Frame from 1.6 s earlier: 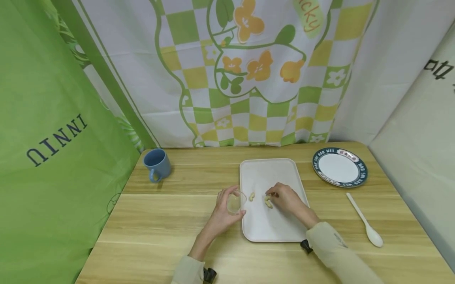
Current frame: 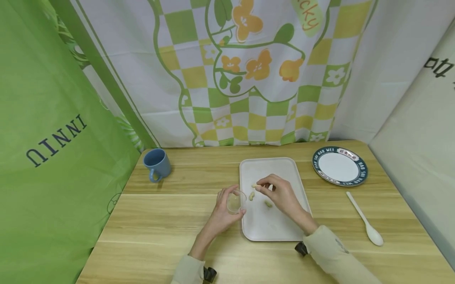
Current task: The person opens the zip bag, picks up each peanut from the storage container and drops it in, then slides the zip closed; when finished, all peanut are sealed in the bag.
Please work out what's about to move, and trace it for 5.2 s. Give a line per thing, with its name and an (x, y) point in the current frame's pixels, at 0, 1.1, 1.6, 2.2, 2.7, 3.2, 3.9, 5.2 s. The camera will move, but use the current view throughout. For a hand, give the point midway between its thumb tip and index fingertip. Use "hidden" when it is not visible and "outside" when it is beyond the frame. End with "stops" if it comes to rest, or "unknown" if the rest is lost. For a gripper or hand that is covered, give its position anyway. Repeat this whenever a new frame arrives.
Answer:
peanut in shell: (256, 187) (241, 197) hidden hidden hidden hidden hidden hidden
peanut in shell: (268, 204) (268, 204) (268, 204) (268, 203) (266, 200) (258, 188) (241, 195) hidden
right hand: (259, 186) (244, 199) (259, 185) (271, 203) (270, 200) (261, 188) (245, 195) (257, 196)

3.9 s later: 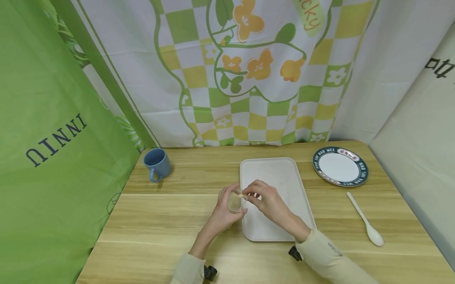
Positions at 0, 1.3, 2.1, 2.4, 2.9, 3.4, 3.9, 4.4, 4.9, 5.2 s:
peanut in shell: hidden (253, 197) (256, 197) (254, 186) (239, 189) (238, 194) hidden hidden hidden hidden
left hand: (246, 197) (244, 197) (244, 197) (244, 196) (244, 196) (246, 196) (245, 197) (242, 196) (238, 196) (228, 195)
right hand: (246, 195) (258, 196) (260, 195) (258, 187) (247, 192) (244, 196) (246, 196) (247, 197) (238, 212) (242, 205)

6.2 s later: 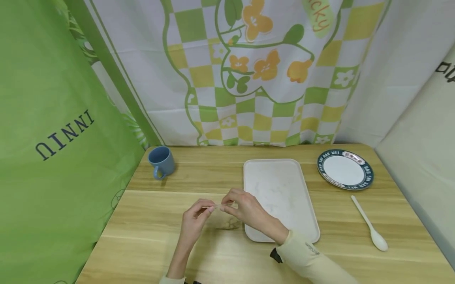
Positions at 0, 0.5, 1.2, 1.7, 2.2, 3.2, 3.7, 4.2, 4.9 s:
left hand: (217, 207) (219, 207) (222, 207) (224, 207) (226, 207) (227, 209) (228, 208) (227, 207) (223, 211)

